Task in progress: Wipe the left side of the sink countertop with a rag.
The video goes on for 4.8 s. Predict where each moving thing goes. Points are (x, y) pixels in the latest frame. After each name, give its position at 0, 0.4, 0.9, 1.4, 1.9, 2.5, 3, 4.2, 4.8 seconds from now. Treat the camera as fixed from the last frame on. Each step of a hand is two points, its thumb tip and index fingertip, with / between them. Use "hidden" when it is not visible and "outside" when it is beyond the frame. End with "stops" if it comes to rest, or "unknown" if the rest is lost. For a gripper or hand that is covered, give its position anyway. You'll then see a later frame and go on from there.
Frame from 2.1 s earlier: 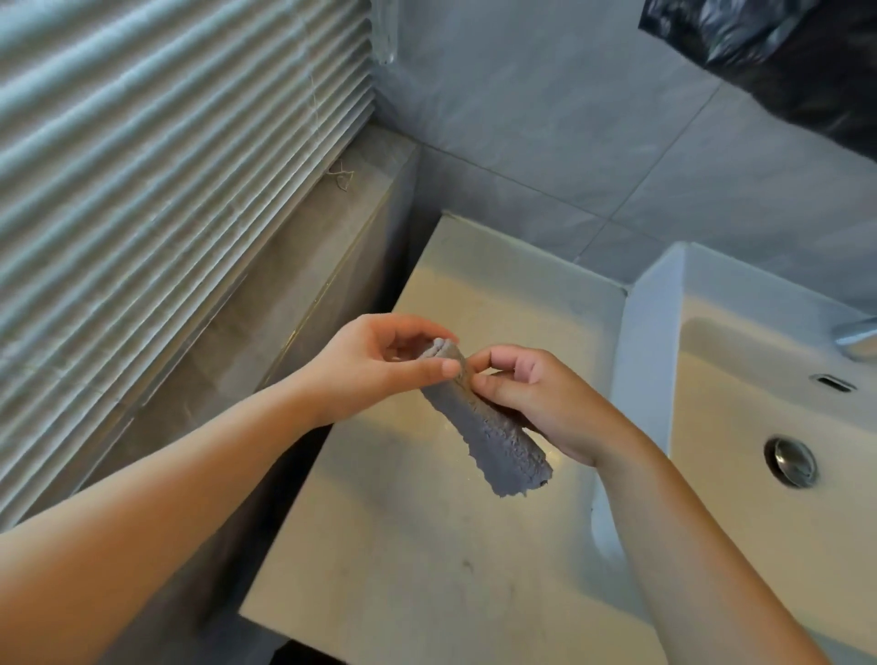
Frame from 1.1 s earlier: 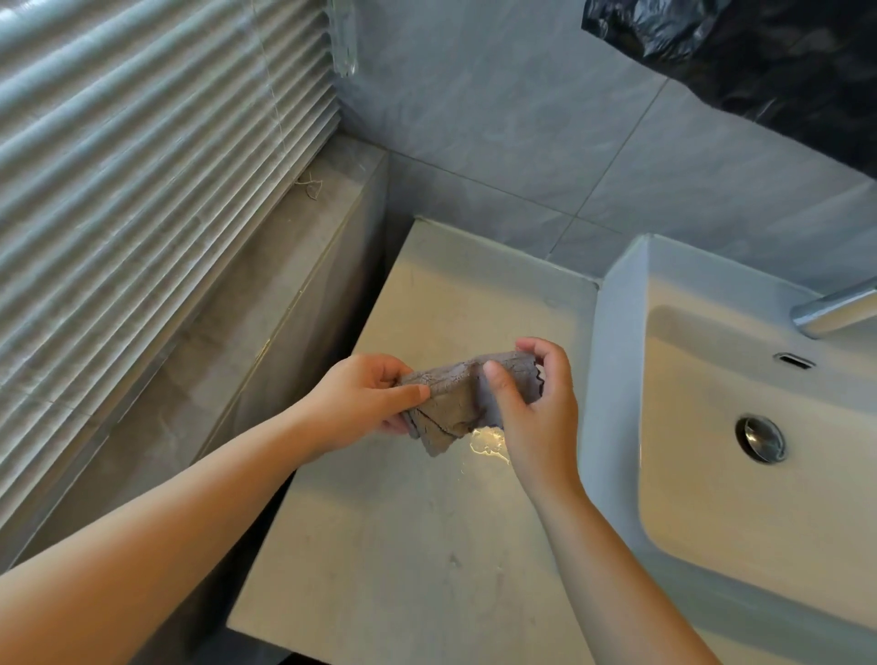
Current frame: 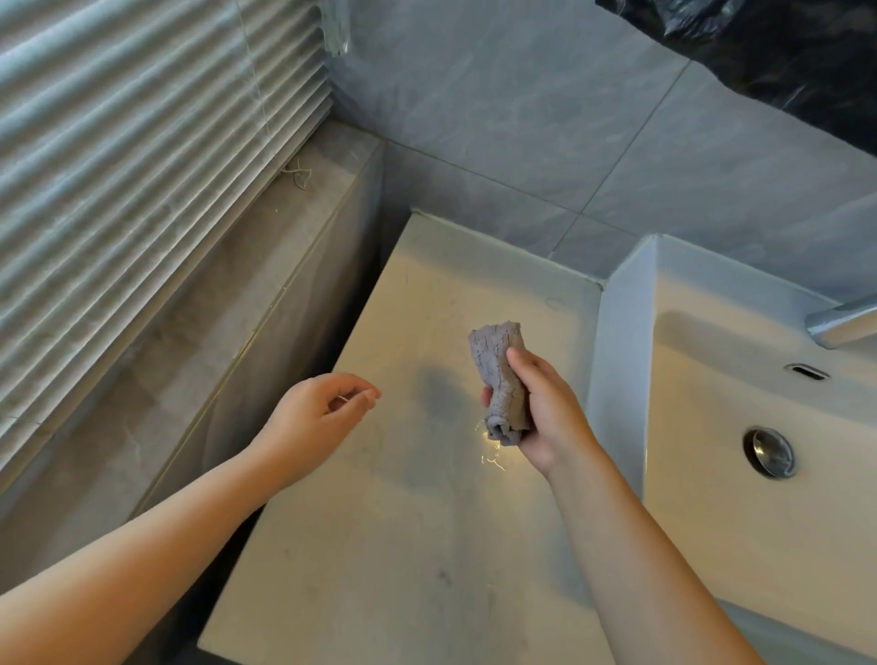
gray rag: (502, 381) (464, 332) (436, 291) (394, 349) (363, 310) (455, 307) (403, 405) (535, 367) (505, 415)
left hand: (371, 390)/(382, 395) (327, 394)/(320, 383) (319, 396)/(326, 409) (316, 397)/(323, 404) (318, 394)/(327, 402) (318, 395)/(324, 410) stops
right hand: (507, 351)/(497, 351) (454, 322)/(455, 302) (443, 304)/(444, 289) (406, 362)/(399, 344) (375, 320)/(371, 302) (463, 318)/(463, 303) (416, 418)/(409, 397) (540, 380)/(545, 359) (510, 438)/(511, 418)

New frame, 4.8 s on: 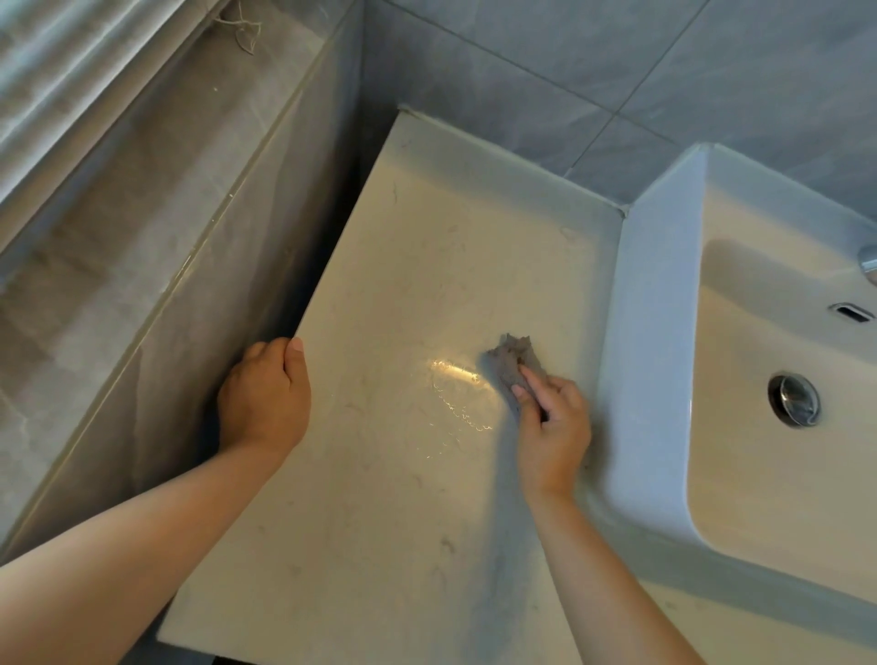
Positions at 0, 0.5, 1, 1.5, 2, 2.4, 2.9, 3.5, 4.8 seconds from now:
gray rag: (514, 363) (569, 354) (527, 380) (550, 375) (500, 387) (486, 405) (453, 349) (457, 332) (342, 299)
left hand: (288, 341)/(290, 354) (288, 340)/(288, 352) (289, 341)/(289, 354) (289, 339)/(290, 354) (288, 342)/(295, 367) (265, 440)/(268, 434) (257, 450)/(264, 449) stops
right hand: (519, 389)/(521, 366) (570, 370)/(581, 353) (529, 402)/(537, 382) (554, 393)/(561, 372) (501, 411)/(505, 386) (493, 426)/(497, 400) (462, 373)/(463, 348) (463, 352)/(465, 325) (358, 317)/(352, 292)

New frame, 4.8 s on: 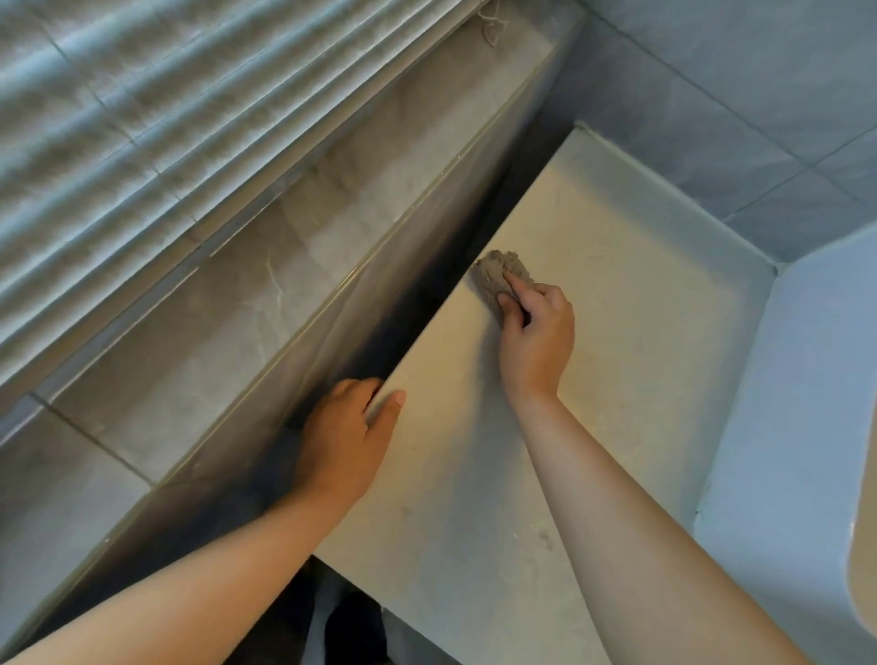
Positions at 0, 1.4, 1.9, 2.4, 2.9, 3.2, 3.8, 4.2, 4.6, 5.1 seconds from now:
gray rag: (499, 278) (514, 331) (465, 414) (598, 365) (484, 497) (665, 441) (551, 524) (661, 475) (533, 518) (683, 544)
left hand: (394, 390)/(393, 393) (344, 425)/(352, 439) (343, 425)/(351, 435) (389, 478)/(377, 420) (417, 514)/(397, 451) (426, 520)/(397, 451) (434, 523)/(397, 450) (447, 530)/(392, 453) (431, 527)/(391, 453) (477, 617)/(434, 523)
right hand: (510, 298)/(510, 274) (519, 355)/(526, 324) (479, 443)/(475, 413) (601, 390)/(603, 364) (501, 525)/(495, 496) (667, 465)/(675, 437) (556, 553)/(563, 520) (662, 501)/(675, 476) (541, 550)/(548, 514) (680, 571)/(692, 544)

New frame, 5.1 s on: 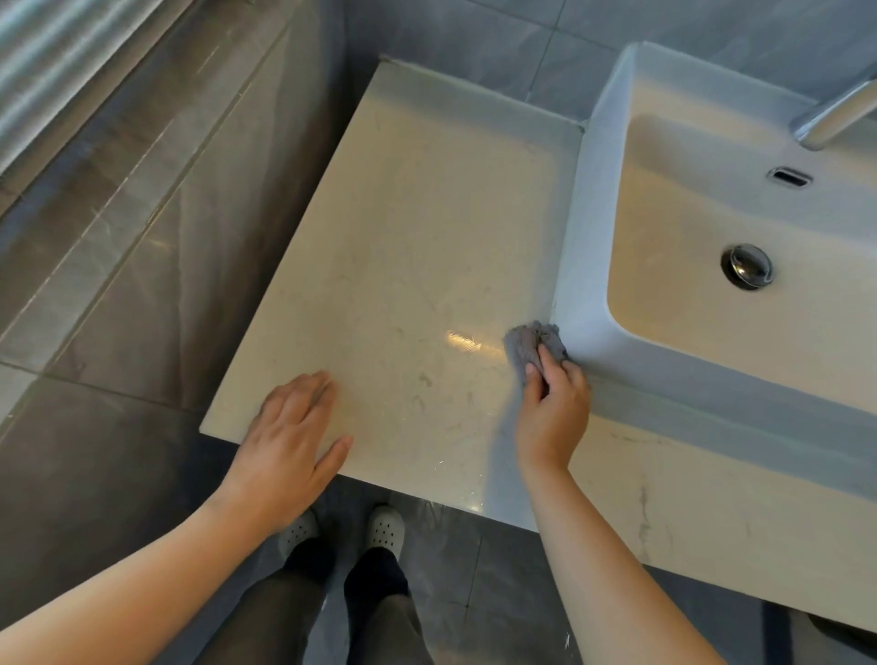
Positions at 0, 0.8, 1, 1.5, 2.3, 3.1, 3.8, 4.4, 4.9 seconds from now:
gray rag: (533, 348) (546, 393) (521, 396) (427, 432) (377, 376) (418, 334) (476, 444) (490, 375) (483, 365)
left hand: (354, 427)/(327, 392) (336, 443)/(321, 394) (336, 443)/(321, 394) (330, 443)/(323, 389) (280, 446)/(273, 397) (256, 453)/(247, 394) (255, 455)/(247, 391) (261, 461)/(248, 391) (253, 467)/(249, 395)
right hand: (534, 367)/(542, 347) (549, 408)/(560, 386) (519, 419)/(531, 395) (430, 459)/(436, 429) (382, 404)/(386, 376) (417, 363)/(427, 339) (465, 473)/(480, 447) (489, 381)/(501, 357) (460, 389)/(503, 361)

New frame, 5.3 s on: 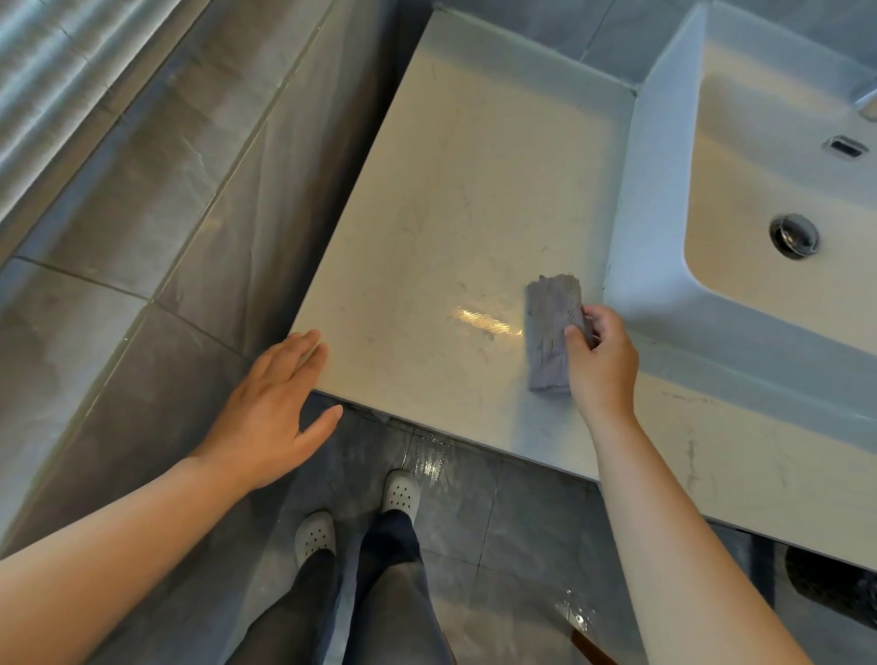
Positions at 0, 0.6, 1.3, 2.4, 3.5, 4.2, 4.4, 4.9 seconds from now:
gray rag: (554, 333) (583, 315) (369, 347) (305, 382) (544, 408) (490, 318) (380, 323) (406, 440)
left hand: (339, 409)/(321, 343) (341, 408)/(321, 343) (298, 423)/(287, 369) (238, 488)/(226, 440) (313, 452)/(309, 403) (343, 394)/(340, 353) (284, 408)/(281, 365) (238, 476)/(245, 422)
right hand: (573, 324)/(578, 307) (578, 331)/(597, 310) (383, 348)/(386, 321) (315, 382)/(313, 351) (571, 381)/(568, 367) (485, 339)/(504, 316) (382, 346)/(392, 315) (410, 442)/(413, 405)

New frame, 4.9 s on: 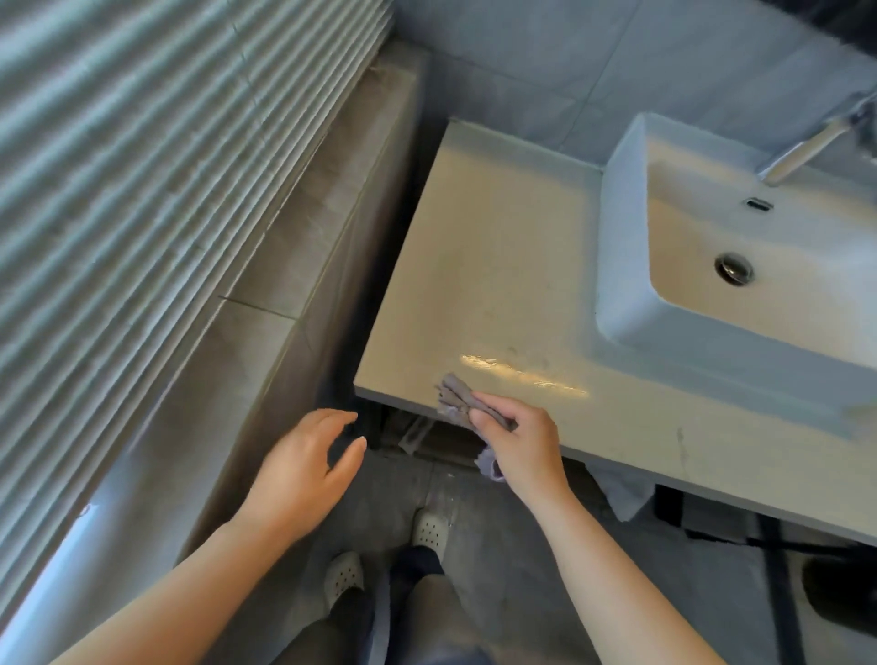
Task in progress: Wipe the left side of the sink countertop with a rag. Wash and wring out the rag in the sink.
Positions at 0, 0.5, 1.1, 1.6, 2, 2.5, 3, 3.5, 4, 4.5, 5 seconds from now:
gray rag: (471, 411) (802, 379) outside outside outside (864, 227) (839, 246) (809, 252) (803, 238) (813, 240) (784, 245)
chrome faucet handle: (865, 121) (865, 121) (865, 121) (865, 121) (865, 121) (865, 121) outside outside stops
left hand: (362, 437)/(356, 406) (615, 345)/(612, 307) outside outside outside (840, 220)/(821, 221) (837, 175)/(829, 190) (819, 177)/(805, 194) (799, 177)/(770, 190) (788, 180)/(782, 219) (788, 187)/(776, 226)
right hand: (475, 411)/(473, 388) (795, 367)/(803, 330) outside outside outside outside outside outside (835, 211)/(820, 221) (859, 199)/(843, 214) (815, 213)/(795, 230)

